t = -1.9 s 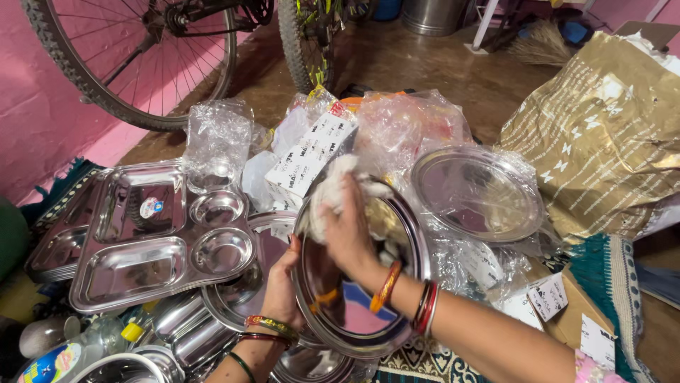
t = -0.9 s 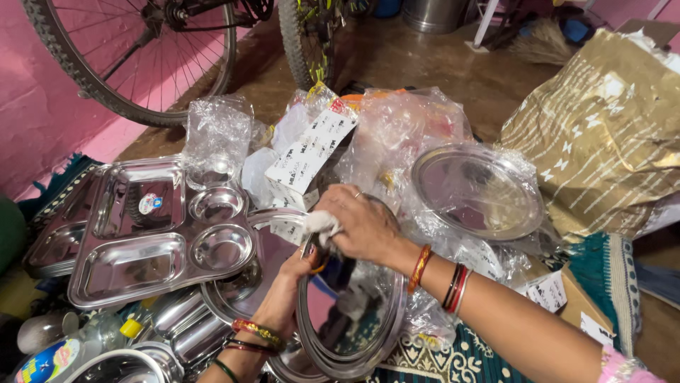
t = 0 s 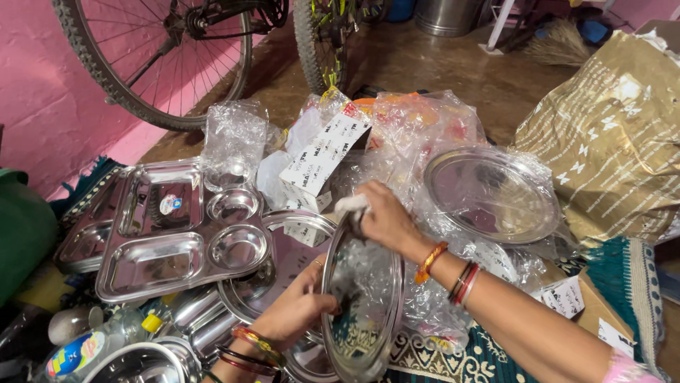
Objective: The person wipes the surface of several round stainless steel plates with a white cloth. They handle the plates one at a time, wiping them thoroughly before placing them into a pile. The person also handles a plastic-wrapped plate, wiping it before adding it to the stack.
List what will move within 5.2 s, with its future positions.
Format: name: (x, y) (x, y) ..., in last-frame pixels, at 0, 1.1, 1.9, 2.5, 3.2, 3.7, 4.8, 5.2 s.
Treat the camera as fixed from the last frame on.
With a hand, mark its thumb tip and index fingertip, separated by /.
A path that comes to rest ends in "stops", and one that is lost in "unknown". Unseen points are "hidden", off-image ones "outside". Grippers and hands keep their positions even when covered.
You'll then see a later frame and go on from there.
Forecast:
round steel plate: (362, 293) (340, 264) (344, 268) (331, 256) (311, 239) (298, 222) (329, 244) (338, 264)
white cloth: (352, 205) (380, 223) (344, 209) (331, 280) (354, 245) (333, 252) (319, 250) (358, 199)
left hand: (334, 307)/(344, 254) (291, 288)/(300, 255) (276, 252)/(297, 251) (248, 232)/(286, 239) (242, 231)/(269, 225) (240, 222)/(256, 211) (253, 218)/(275, 219) (257, 230)/(281, 238)
right hand: (359, 213)/(352, 201) (380, 215)/(390, 197) (337, 209)/(347, 188) (331, 305)/(339, 302) (367, 262)/(361, 240) (338, 269)/(337, 239) (317, 289)/(308, 252) (357, 186)/(360, 177)

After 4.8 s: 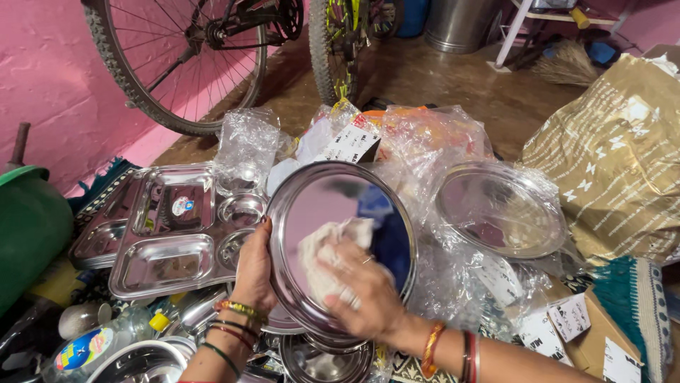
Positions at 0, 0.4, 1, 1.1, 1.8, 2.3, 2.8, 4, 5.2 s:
round steel plate: (340, 250) (348, 270) (360, 276) (352, 269) (352, 279) (358, 266) (356, 253) (351, 292) (354, 281)
white cloth: (330, 255) (369, 207) (363, 210) (364, 214) (334, 213) (400, 221) (315, 217) (330, 228) (337, 231)
left hand: (267, 221)/(288, 223) (271, 233)/(293, 242) (322, 263)/(328, 257) (328, 273)/(328, 257) (335, 297)/(343, 281) (322, 300)/(326, 269) (299, 247)/(318, 241) (339, 311)/(345, 284) (350, 311)/(361, 280)
right hand: (328, 294)/(320, 257) (368, 194)/(372, 185) (350, 187)/(351, 175) (349, 186)/(345, 171) (333, 219)/(329, 208) (406, 186)/(397, 197) (310, 232)/(310, 206) (321, 239)/(327, 227) (331, 233)/(336, 225)

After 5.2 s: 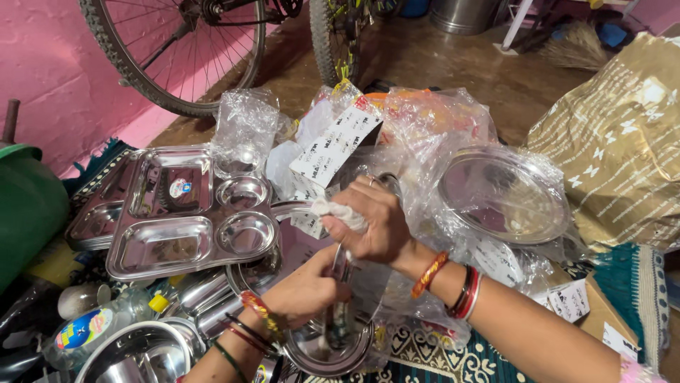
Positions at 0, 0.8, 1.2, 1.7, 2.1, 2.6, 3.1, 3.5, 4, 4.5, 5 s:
round steel plate: (356, 266) (362, 255) (315, 211) (349, 242) (358, 256) (341, 224) (353, 256) (331, 221) (311, 249) (322, 246) (293, 241)
white cloth: (340, 214) (396, 168) (347, 231) (394, 206) (319, 199) (399, 205) (390, 197) (426, 188) (288, 273) (371, 212) (314, 298)
left hand: (351, 296)/(363, 265) (332, 311)/(351, 255) (284, 232)/(284, 224) (295, 256)/(308, 246) (319, 307)/(336, 272) (312, 279)/(321, 254) (307, 274)/(320, 262) (223, 234)/(264, 238) (241, 248)/(276, 247) (258, 236)/(281, 229) (230, 237)/(251, 228)
right hand: (334, 216)/(339, 208) (407, 152)/(395, 164) (341, 241)/(347, 214) (395, 175)/(389, 181) (321, 230)/(328, 191) (398, 188)/(402, 182) (390, 184)/(394, 187) (445, 173)/(418, 172) (302, 310)/(294, 278) (369, 217)/(377, 202) (330, 334)/(330, 301)

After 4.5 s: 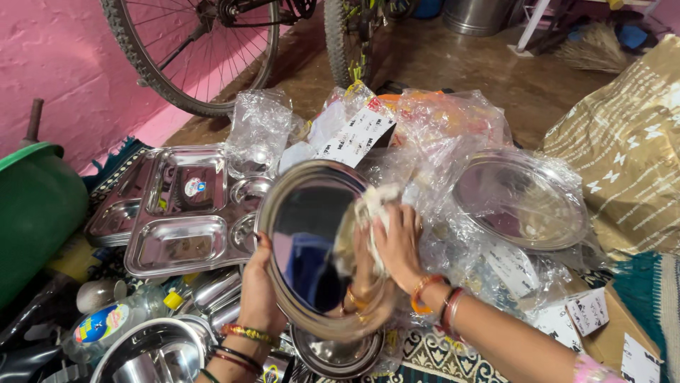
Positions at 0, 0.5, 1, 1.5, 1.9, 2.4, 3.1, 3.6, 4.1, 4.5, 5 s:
round steel plate: (327, 250) (297, 245) (286, 270) (289, 276) (289, 279) (346, 242) (441, 199) (445, 190) (421, 191) (420, 197) (442, 201)
white cloth: (376, 216) (319, 303) (412, 244) (417, 237) (422, 278) (445, 272) (503, 250) (511, 242) (499, 234) (497, 245) (519, 256)
clear plastic bag: hidden (374, 187) (374, 187) (374, 187) (374, 187) (374, 187) (374, 187) (371, 188) (357, 234) (284, 236) (289, 214)
left hand: (262, 239)/(286, 233) (235, 241)/(255, 232) (230, 250)/(248, 249) (233, 273)/(241, 278) (228, 276)/(241, 279) (263, 227)/(294, 229) (364, 225)/(363, 221) (354, 232)/(357, 224) (303, 235)/(312, 223) (220, 210)/(223, 174) (298, 260)/(302, 253)
right hand: (374, 221)/(382, 206) (335, 339)/(335, 306) (407, 254)/(395, 234) (421, 208)/(424, 207) (411, 243)/(417, 232) (412, 236)/(414, 246) (492, 221)/(491, 231) (493, 216)/(492, 226) (483, 204)/(481, 213) (482, 214)/(478, 223) (503, 218)/(500, 227)

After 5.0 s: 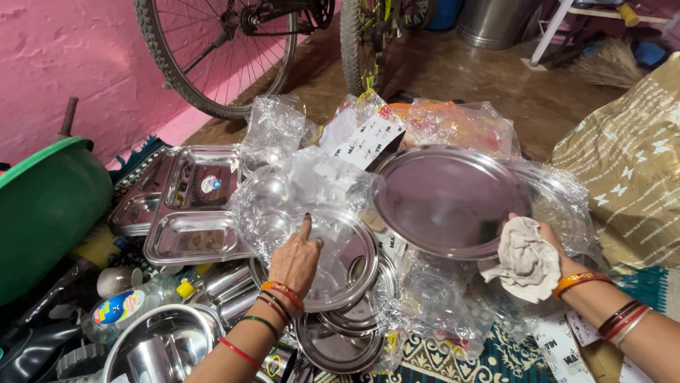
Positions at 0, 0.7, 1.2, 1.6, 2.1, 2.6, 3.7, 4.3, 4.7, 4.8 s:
round steel plate: (450, 202) (406, 268) (381, 256) (376, 236) (367, 226) (366, 212) (358, 218) (372, 221) (427, 206) (443, 204)
white cloth: (525, 259) (501, 295) (463, 304) (442, 293) (425, 289) (422, 285) (469, 275) (465, 279) (510, 275) (521, 273)
clear plastic bag: (303, 202) (295, 204) (300, 192) (333, 194) (340, 194) (368, 211) (360, 225) (372, 227) (429, 211) (444, 209)
left hand: (309, 250)/(313, 244) (335, 243)/(352, 209) (346, 254)/(357, 229) (351, 262)/(369, 228) (364, 259)/(387, 230) (399, 266)/(414, 260) (311, 227)/(305, 244) (320, 218)/(319, 230) (407, 234)/(385, 220) (422, 231)/(402, 219)
right hand: (510, 221)/(507, 230) (466, 252)/(467, 260) (443, 255)/(443, 263) (431, 252)/(437, 260) (423, 248)/(422, 263) (421, 240)/(415, 246) (444, 242)/(454, 206) (450, 242)/(440, 235) (517, 229)/(512, 235) (527, 220)/(525, 233)

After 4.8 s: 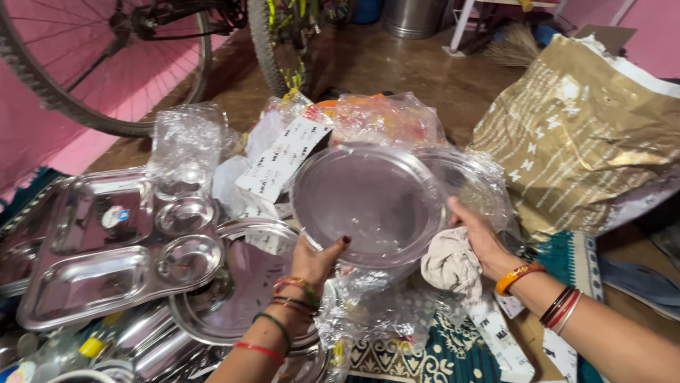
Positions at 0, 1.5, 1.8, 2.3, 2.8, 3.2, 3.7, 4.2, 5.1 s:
round steel plate: (368, 205) (431, 188) (441, 194) stops
white cloth: (452, 263) (466, 254) (410, 249) (296, 264) (313, 230) (309, 226) (243, 244) (191, 333) (214, 334)
round steel plate: (244, 282) (244, 282) (244, 282) (253, 276) (246, 275) (242, 248) (261, 269) (254, 293) (256, 295)
clear plastic bag: (369, 211) (433, 190) (443, 196) stops
left hand: (348, 238)/(329, 226) (401, 227)/(389, 202) (328, 248)/(325, 235) (277, 333)/(283, 316) (266, 297)/(265, 293) (169, 244)/(177, 242) (158, 256)/(178, 268) (166, 264)/(185, 265) (167, 265)/(184, 256)
right hand: (451, 210)/(451, 222) (438, 215)/(444, 216) (389, 195)/(400, 210) (302, 275)/(297, 257) (330, 221)/(331, 218) (327, 232)/(315, 210) (233, 234)/(238, 208) (195, 330)/(197, 302) (210, 336)/(233, 299)

